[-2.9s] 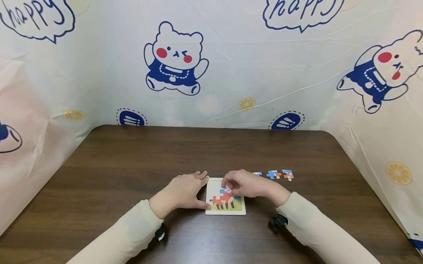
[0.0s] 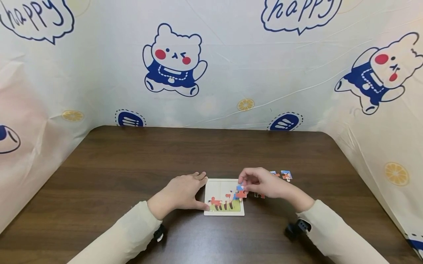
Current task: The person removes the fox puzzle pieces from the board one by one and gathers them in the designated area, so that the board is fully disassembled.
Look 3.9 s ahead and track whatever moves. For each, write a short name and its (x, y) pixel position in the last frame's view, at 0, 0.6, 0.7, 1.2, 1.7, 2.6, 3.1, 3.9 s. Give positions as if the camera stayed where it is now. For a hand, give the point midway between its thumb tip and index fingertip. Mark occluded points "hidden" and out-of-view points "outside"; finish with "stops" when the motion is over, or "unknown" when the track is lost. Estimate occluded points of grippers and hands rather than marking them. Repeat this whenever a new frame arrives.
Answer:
blue and orange fox-body puzzle piece: (241, 192) (260, 191) (263, 191) (276, 191) stops
right hand: (235, 187) (254, 185) (257, 185) (270, 185) (272, 185) (242, 184) (227, 195) (226, 197)

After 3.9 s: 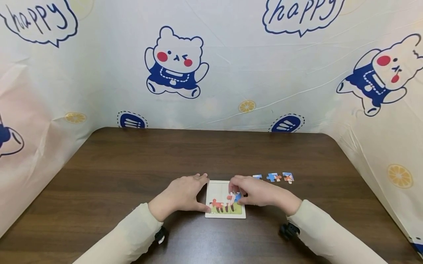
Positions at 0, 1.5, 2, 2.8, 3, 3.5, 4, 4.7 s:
white, orange and blue fox-chest puzzle piece: (235, 197) (245, 194) (258, 193) (282, 189) (289, 190) (296, 192) stops
right hand: (228, 199) (238, 194) (251, 192) (276, 189) (282, 189) (289, 190) (291, 189) (261, 183)

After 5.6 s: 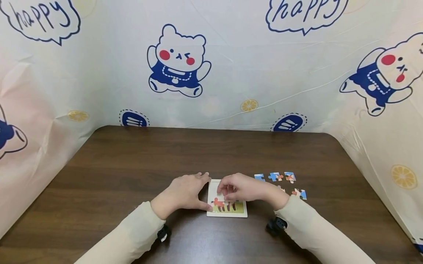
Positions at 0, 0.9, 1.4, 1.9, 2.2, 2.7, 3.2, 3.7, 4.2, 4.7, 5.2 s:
green and orange corner puzzle piece: (216, 205) (217, 204) (216, 204) (217, 205) (218, 204) (227, 199) (246, 198) (264, 204) (268, 211) stops
right hand: (216, 198) (213, 203) (211, 203) (211, 202) (213, 201) (222, 195) (241, 193) (259, 199) (262, 207) (265, 204) (252, 200)

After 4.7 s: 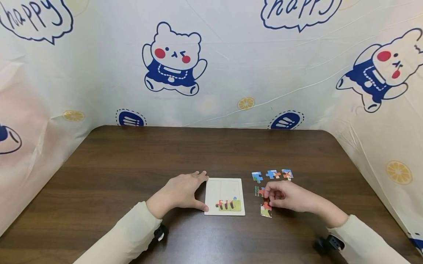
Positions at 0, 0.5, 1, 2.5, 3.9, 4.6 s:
green fox-legs puzzle piece: (224, 205) (224, 205) (224, 205) (224, 204) (238, 206) (261, 204)
right hand: (262, 202) (249, 198) (229, 198) (223, 204) (237, 203) (259, 201)

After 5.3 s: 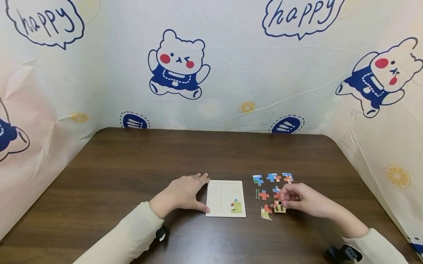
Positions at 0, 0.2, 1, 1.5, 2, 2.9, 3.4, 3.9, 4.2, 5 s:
right hand: (276, 204) (278, 205) (280, 205) (269, 201) (252, 199) (230, 204) (229, 210) (229, 209) (228, 207) (230, 204)

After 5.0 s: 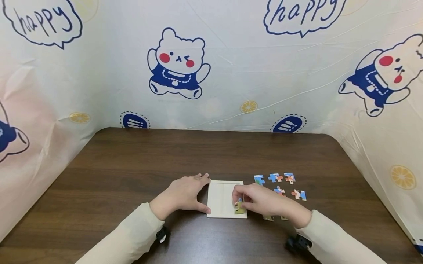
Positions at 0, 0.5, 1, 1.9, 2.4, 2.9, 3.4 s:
green corner puzzle piece with blue tab: (239, 208) (250, 208) (263, 208) (290, 205) (301, 209) (308, 213) (307, 213)
right hand: (231, 206) (241, 206) (254, 205) (282, 201) (294, 204) (300, 208) (300, 208)

